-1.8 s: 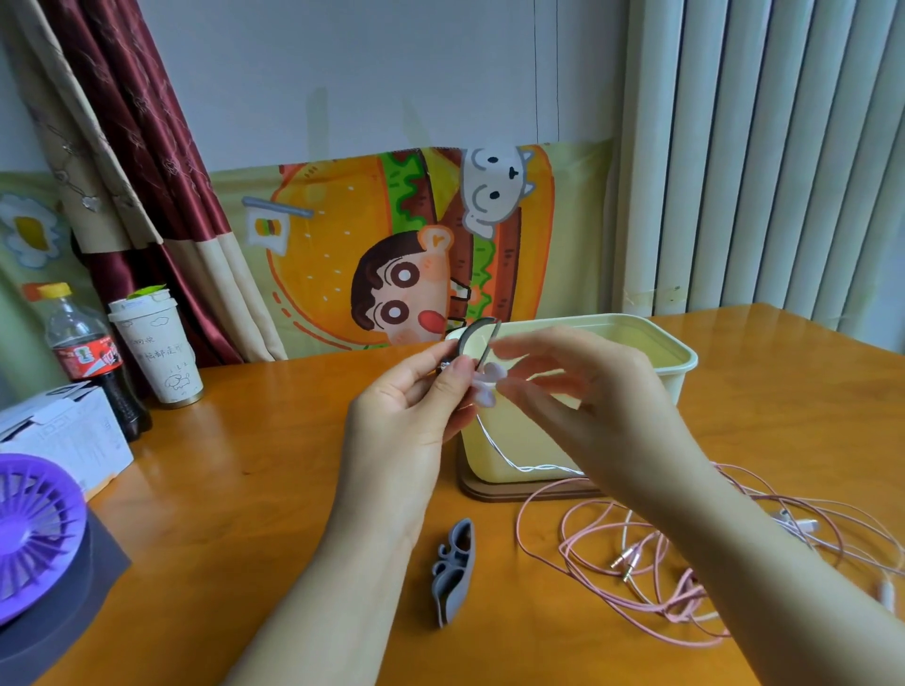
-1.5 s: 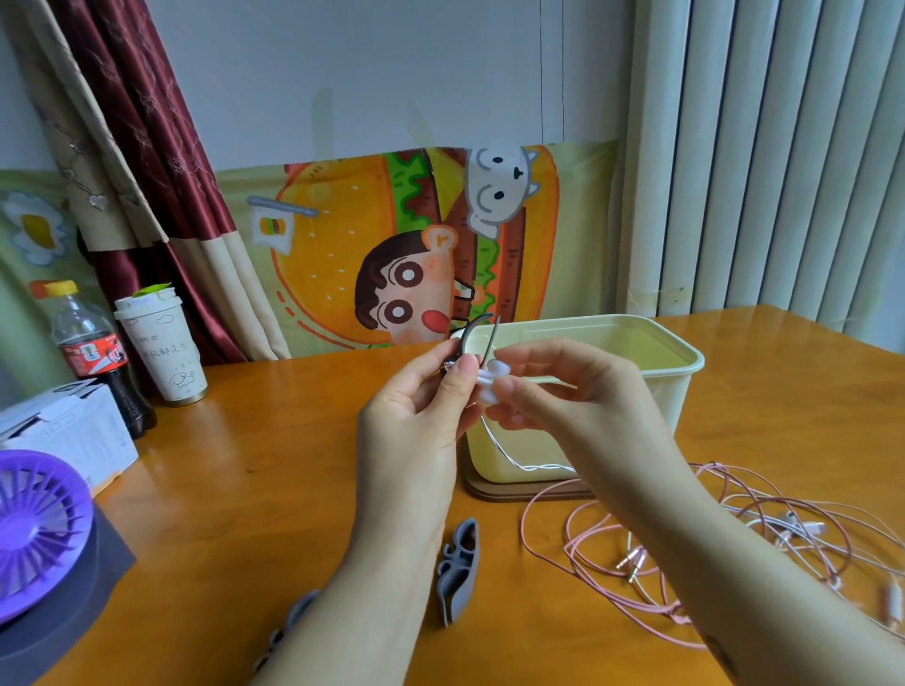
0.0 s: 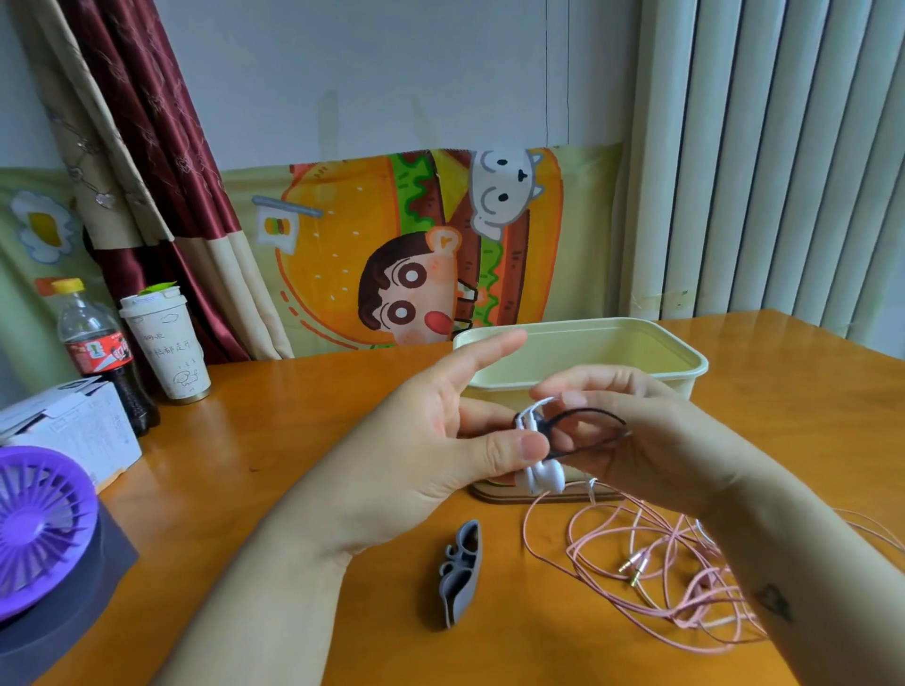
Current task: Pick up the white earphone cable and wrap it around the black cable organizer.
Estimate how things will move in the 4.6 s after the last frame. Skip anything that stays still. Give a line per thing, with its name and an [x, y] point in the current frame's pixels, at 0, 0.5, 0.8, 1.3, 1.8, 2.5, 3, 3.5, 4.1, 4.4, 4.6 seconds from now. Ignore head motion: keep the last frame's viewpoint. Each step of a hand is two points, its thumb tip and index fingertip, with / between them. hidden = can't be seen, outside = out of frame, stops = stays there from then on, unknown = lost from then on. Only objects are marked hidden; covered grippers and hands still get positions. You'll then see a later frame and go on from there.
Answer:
white wired earphones: [539, 460] [537, 464] [535, 466] [480, 389] [500, 381] [511, 392] [483, 369] [477, 378] [594, 447] [551, 365] [497, 344]
black cable organizer: [544, 431] [508, 401] [492, 388] [472, 371] [482, 384] [493, 396] [466, 376] [460, 382] [569, 430] [534, 372] [487, 357]
right hand: [578, 417]/[527, 406] [529, 419]/[524, 428] [524, 445]/[537, 453] [502, 378]/[493, 378] [495, 398]/[491, 354] [515, 411]/[498, 366] [497, 424]/[474, 432] [491, 420]/[482, 438] [575, 344]/[588, 362] [534, 371]/[540, 416] [512, 391]/[526, 444]

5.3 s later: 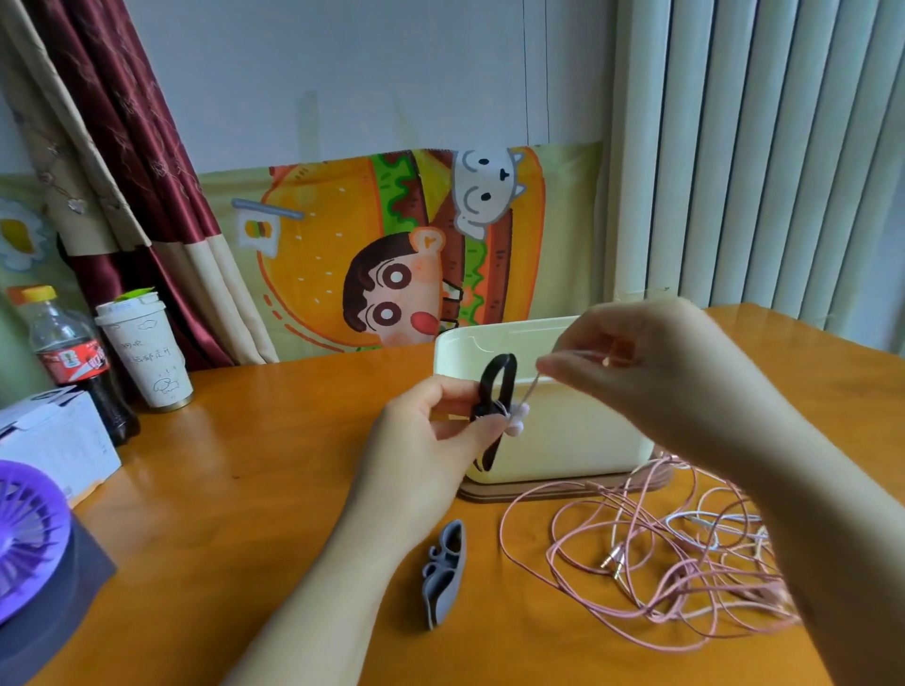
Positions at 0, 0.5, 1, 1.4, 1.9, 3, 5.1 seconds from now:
white wired earphones: [512, 419] [559, 372] [466, 370] [543, 423] [558, 414] [447, 330] [449, 335]
black cable organizer: [493, 403] [530, 370] [449, 370] [525, 419] [537, 404] [439, 344] [448, 348]
left hand: [517, 412]/[511, 392] [563, 401]/[549, 358] [471, 374]/[460, 352] [531, 427]/[528, 393] [545, 413]/[544, 375] [431, 357]/[438, 341] [436, 362]/[448, 341]
right hand: [534, 359]/[540, 363] [512, 373]/[541, 408] [488, 416]/[473, 426] [545, 333]/[559, 355] [555, 304]/[557, 335] [491, 400]/[472, 423] [495, 388]/[482, 399]

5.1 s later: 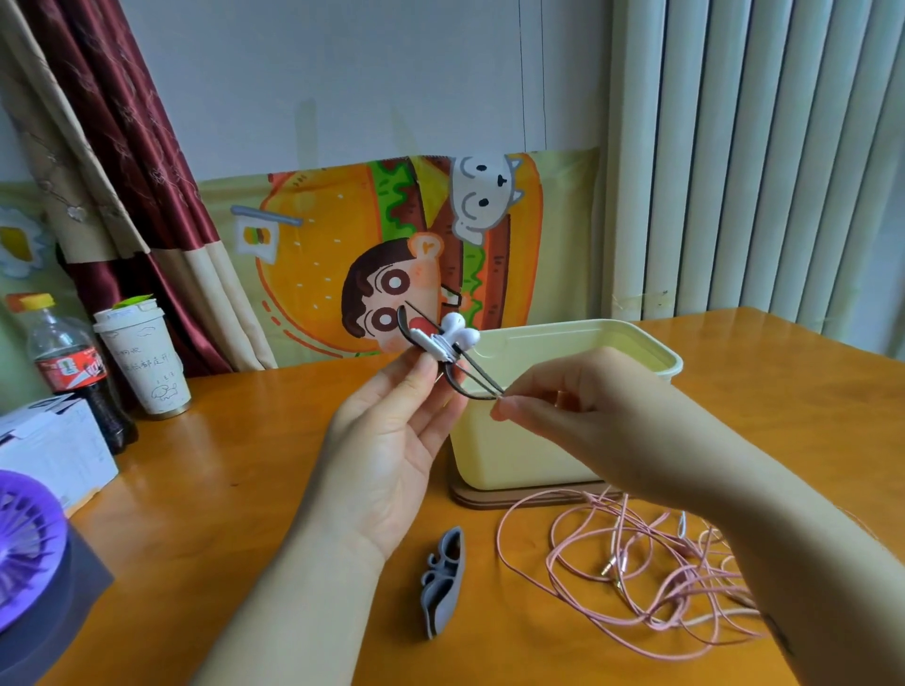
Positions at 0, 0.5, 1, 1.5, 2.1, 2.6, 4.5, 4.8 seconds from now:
white wired earphones: [447, 342] [548, 444] [489, 364] [442, 353] [536, 437] [443, 339] [425, 360] [493, 410]
black cable organizer: [445, 355] [534, 436] [487, 374] [440, 366] [524, 429] [442, 352] [425, 371] [485, 414]
left hand: [434, 370]/[446, 348] [538, 442]/[543, 407] [471, 383]/[497, 358] [432, 368]/[449, 343] [526, 431]/[531, 396] [435, 357]/[463, 336] [415, 373]/[429, 345] [481, 414]/[491, 388]
right hand: [493, 396]/[479, 406] [541, 333]/[584, 377] [501, 357]/[514, 414] [490, 393]/[464, 404] [538, 323]/[551, 367] [475, 392]/[463, 430] [478, 402]/[471, 422] [511, 359]/[514, 383]

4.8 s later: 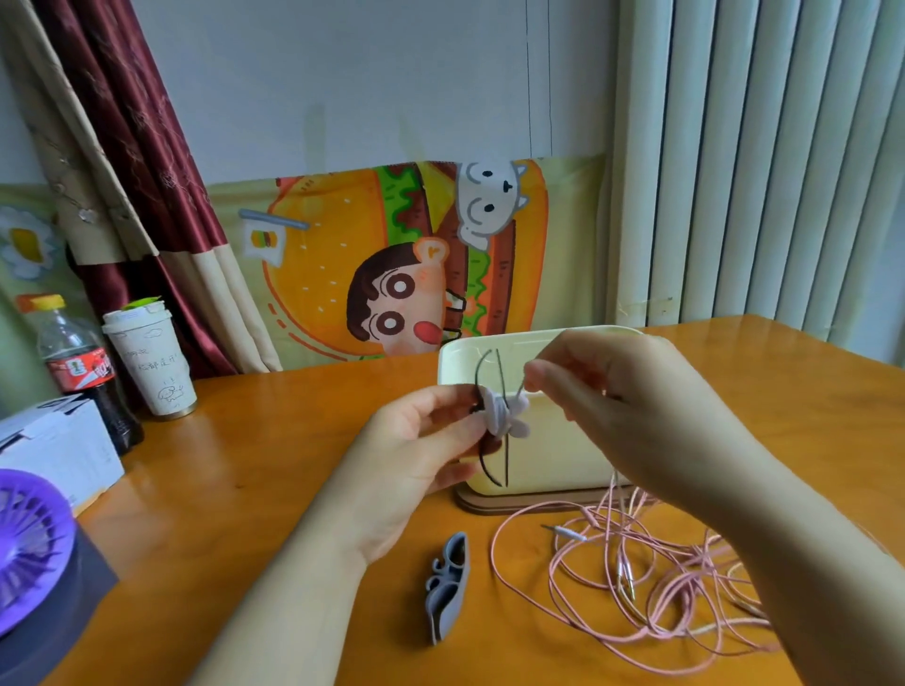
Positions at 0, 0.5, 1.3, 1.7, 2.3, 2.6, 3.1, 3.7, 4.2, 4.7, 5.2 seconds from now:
white wired earphones: [501, 414] [530, 458] [408, 333] [339, 340] [441, 347] [434, 337] [484, 380] [556, 436] [447, 352] [447, 370] [527, 425]
black cable organizer: [492, 419] [522, 461] [412, 347] [342, 354] [442, 358] [436, 349] [471, 379] [545, 433] [447, 363] [448, 381] [517, 428]
left hand: [488, 418]/[498, 393] [526, 450]/[540, 420] [400, 347]/[419, 326] [335, 346]/[353, 337] [431, 355]/[453, 324] [424, 348]/[441, 315] [472, 383]/[475, 356] [546, 438]/[547, 402] [443, 368]/[468, 343] [441, 385]/[454, 365] [522, 431]/[530, 405]
right hand: [519, 364]/[522, 389] [530, 361]/[553, 383] [508, 420]/[471, 430] [572, 377]/[549, 400] [448, 460]/[434, 402] [466, 427]/[449, 412] [511, 373]/[505, 395] [552, 326]/[550, 339] [495, 409]/[477, 421] [508, 427]/[486, 443] [534, 351]/[539, 391]

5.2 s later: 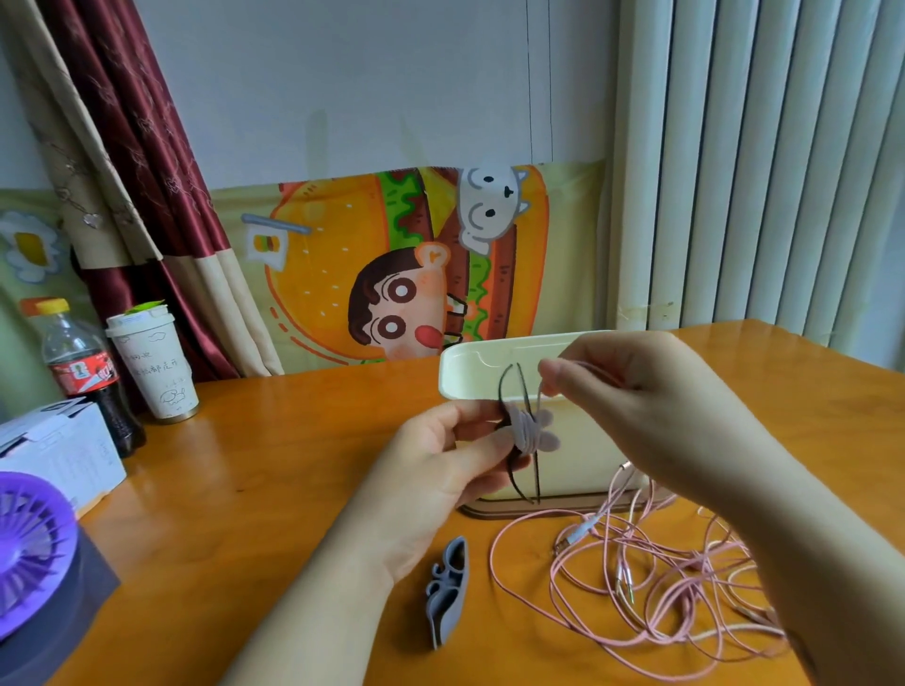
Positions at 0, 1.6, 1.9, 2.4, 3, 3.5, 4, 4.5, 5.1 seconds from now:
white wired earphones: [527, 430] [518, 418] [544, 453] [552, 457] [450, 356] [508, 404] [512, 399] [505, 413] [522, 373]
black cable organizer: [518, 433] [509, 422] [533, 454] [545, 455] [450, 368] [496, 394] [506, 429] [519, 442] [502, 390]
left hand: [522, 436]/[530, 411] [512, 422]/[515, 397] [533, 455]/[534, 422] [524, 465]/[557, 421] [443, 372]/[461, 341] [533, 395]/[511, 371] [546, 429]/[549, 393] [548, 448]/[564, 398] [481, 373]/[524, 373]
right hand: [534, 357]/[539, 397] [522, 375]/[520, 408] [536, 390]/[563, 400] [531, 369]/[559, 411] [490, 407]/[480, 417] [498, 383]/[518, 380] [499, 401]/[473, 400] [506, 424]/[479, 415] [518, 397]/[511, 338]

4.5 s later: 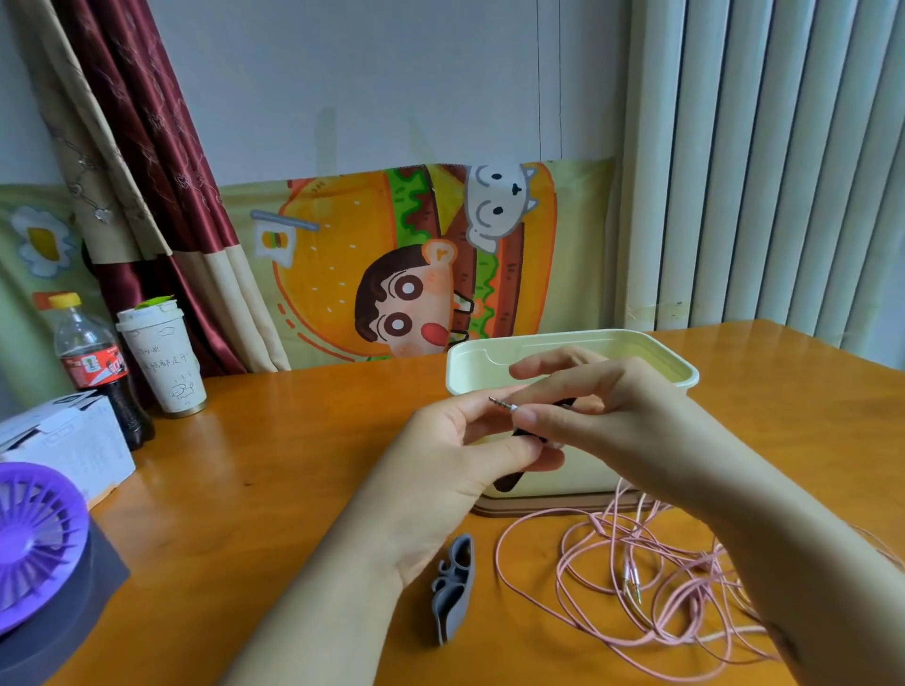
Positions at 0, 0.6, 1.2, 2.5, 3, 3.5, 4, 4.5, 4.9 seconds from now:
white wired earphones: [515, 410] [532, 370] [536, 361] [532, 366] [531, 372] [553, 360] hidden hidden hidden
black cable organizer: [527, 440] [511, 387] [517, 370] [512, 374] [510, 379] [544, 367] [561, 386] hidden hidden
tangled pink earphones: [655, 586] [655, 586] [655, 586] [655, 586] [655, 586] [655, 586] [655, 586] [655, 586] [703, 587]
left hand: [558, 446]/[574, 395] [491, 369]/[534, 369] [497, 361]/[520, 354] [505, 380]/[522, 367] [501, 380]/[493, 373] [490, 370]/[494, 354] [515, 451]/[512, 393] [558, 531]/[602, 501] [577, 497]/[577, 500]
right hand: [516, 421]/[488, 412] [528, 393]/[521, 334] [508, 381]/[509, 310] [512, 389]/[495, 320] [507, 393]/[492, 325] [531, 372]/[533, 314] [582, 343]/[576, 314] [723, 520]/[693, 499] [844, 536]/[809, 529]

